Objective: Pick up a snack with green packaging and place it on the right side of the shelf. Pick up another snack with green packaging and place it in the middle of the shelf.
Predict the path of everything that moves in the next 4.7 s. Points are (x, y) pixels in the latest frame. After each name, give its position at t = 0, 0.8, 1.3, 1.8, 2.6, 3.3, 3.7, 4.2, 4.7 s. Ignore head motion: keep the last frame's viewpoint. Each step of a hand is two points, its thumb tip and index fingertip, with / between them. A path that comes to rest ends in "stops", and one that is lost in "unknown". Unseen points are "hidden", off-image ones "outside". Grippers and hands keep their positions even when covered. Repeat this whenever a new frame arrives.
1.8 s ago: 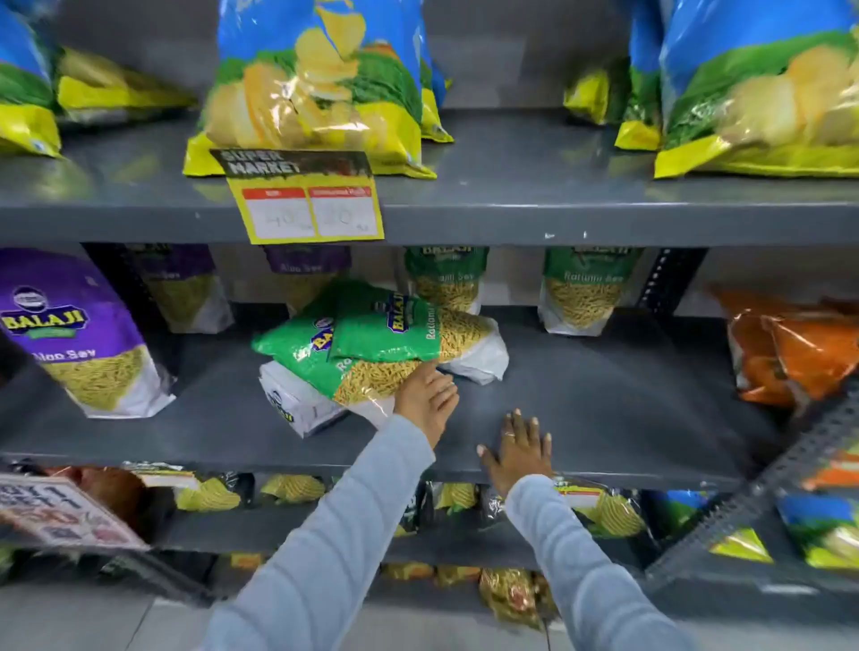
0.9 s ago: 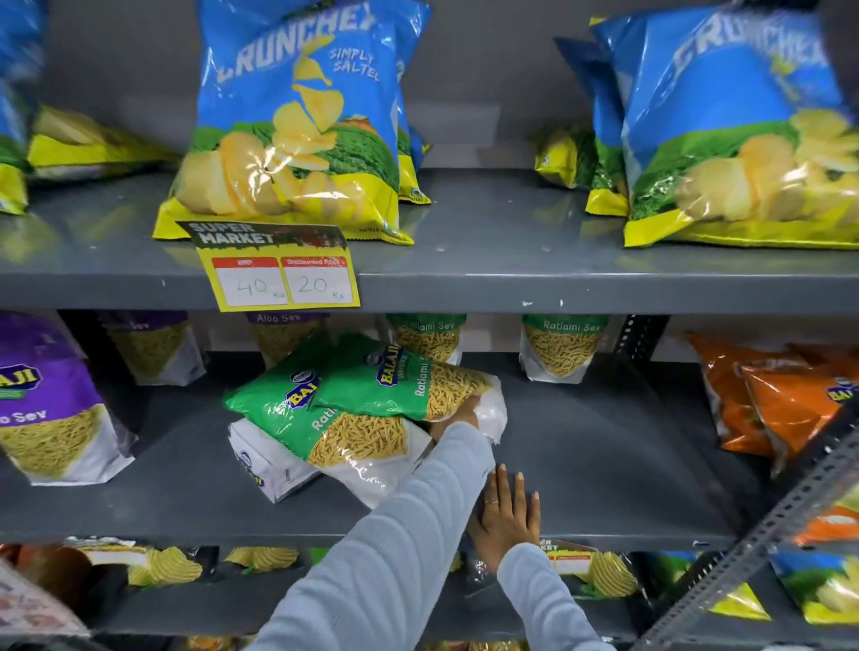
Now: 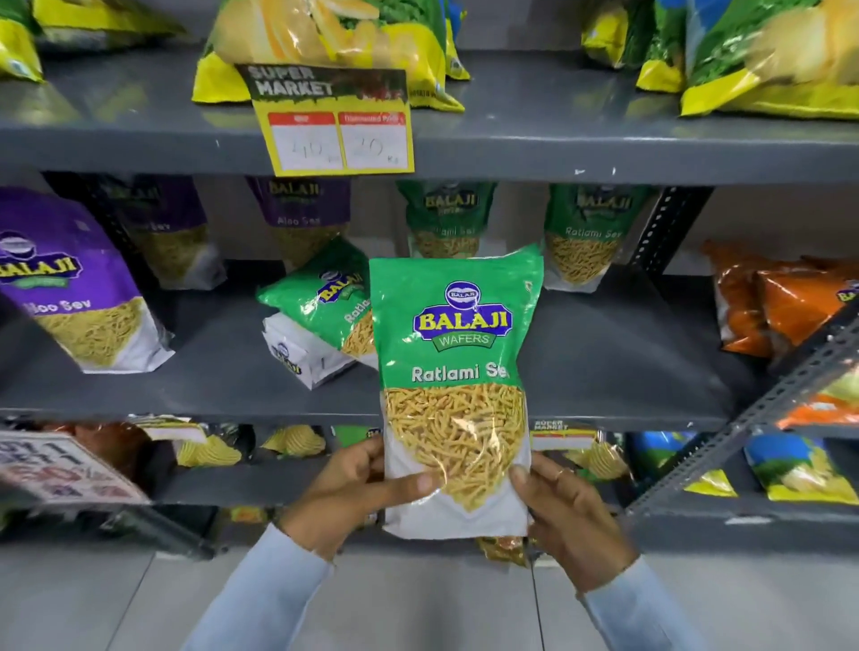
green Balaji Ratlami Sev packet: (454, 392) (599, 296) (674, 299) (676, 296) (663, 298) stops
green Balaji Ratlami Sev packet: (338, 307) (338, 307) (338, 307) (338, 307) (364, 313) (427, 374) (446, 350) (474, 301) (479, 300)
left hand: (433, 495)/(433, 455) (555, 391)/(552, 341) (632, 382)/(609, 333) (615, 391)/(587, 330) (414, 361)/(406, 367) (405, 455)/(400, 436) (406, 464)/(407, 423) (439, 380)/(430, 336) (440, 367)/(436, 336)
right hand: (511, 479)/(491, 456) (577, 397)/(598, 363) (646, 387)/(679, 357) (636, 405)/(675, 386) (467, 422)/(480, 382) (478, 453)/(476, 403) (494, 464)/(505, 389) (493, 383)/(513, 336) (497, 377)/(511, 330)

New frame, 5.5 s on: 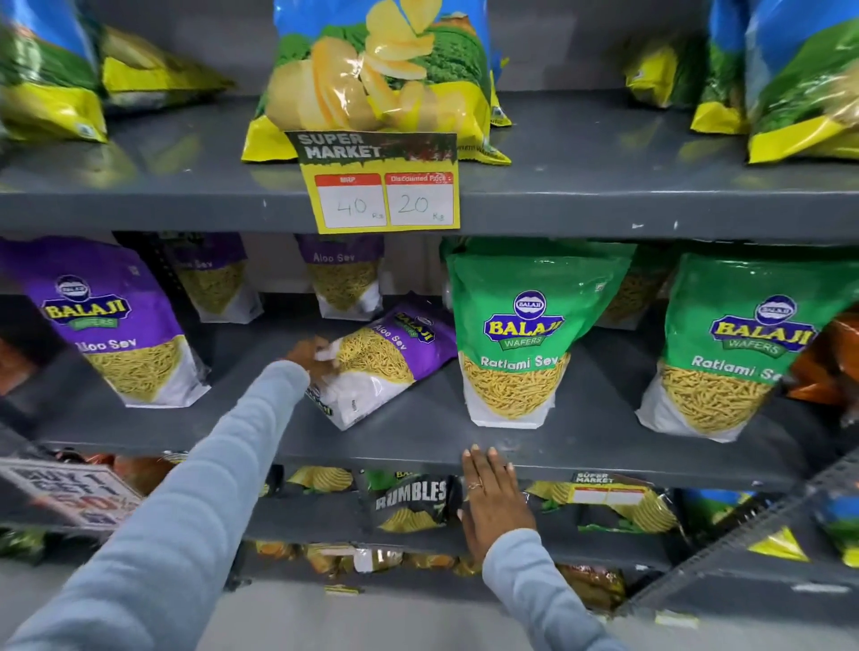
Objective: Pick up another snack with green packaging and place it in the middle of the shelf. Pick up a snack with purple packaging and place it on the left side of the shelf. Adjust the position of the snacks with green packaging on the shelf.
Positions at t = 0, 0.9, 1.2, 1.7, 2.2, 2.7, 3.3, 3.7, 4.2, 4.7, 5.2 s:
green Balaji Ratlami Sev packet: (521, 340) (521, 340) (521, 340) (521, 340) (521, 340) (521, 340) (521, 340) (521, 340) (521, 343) (505, 340) (496, 335)
purple Balaji Aloo Sev packet: (380, 360) (347, 462) (332, 463) (323, 442) (321, 348) (302, 324) (302, 323) (295, 325) stops
left hand: (330, 363)/(326, 354) (355, 519)/(349, 502) (359, 585)/(316, 514) (358, 569)/(307, 479) (324, 418)/(294, 367) (315, 404)/(281, 376) (304, 406)/(279, 375) (309, 405)/(253, 386) (511, 424)/(459, 375) (484, 409)/(444, 379) (503, 460)/(456, 412)
right hand: (468, 500)/(470, 444) (401, 501)/(406, 500) (404, 571)/(399, 520) (401, 580)/(408, 487) (359, 425)/(373, 390) (345, 394)/(365, 359) (343, 399)/(360, 374) (366, 439)/(382, 401) (522, 435)/(556, 400) (513, 418)/(532, 396) (612, 438)/(649, 434)

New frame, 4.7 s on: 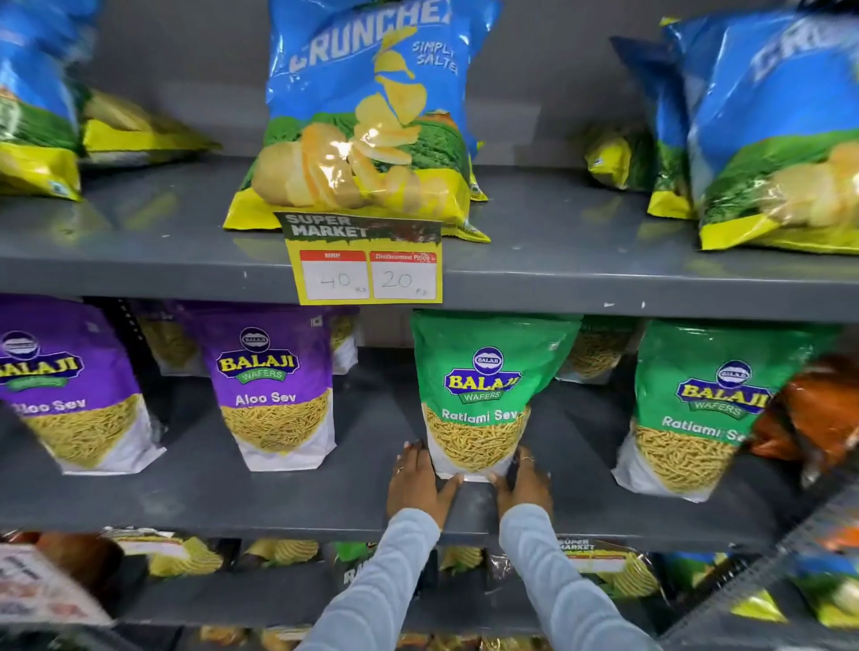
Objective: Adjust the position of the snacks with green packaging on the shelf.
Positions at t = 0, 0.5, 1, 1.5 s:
green Balaji Ratlami Sev packet: (701, 412) (701, 412) (699, 407) (674, 404)
left hand: (462, 471)/(421, 439) (482, 528)/(432, 475) (567, 577)/(541, 494) (565, 586)/(540, 497)
right hand: (491, 479)/(509, 455) (591, 501)/(626, 495) (619, 478)/(713, 464) (606, 475)/(692, 452)

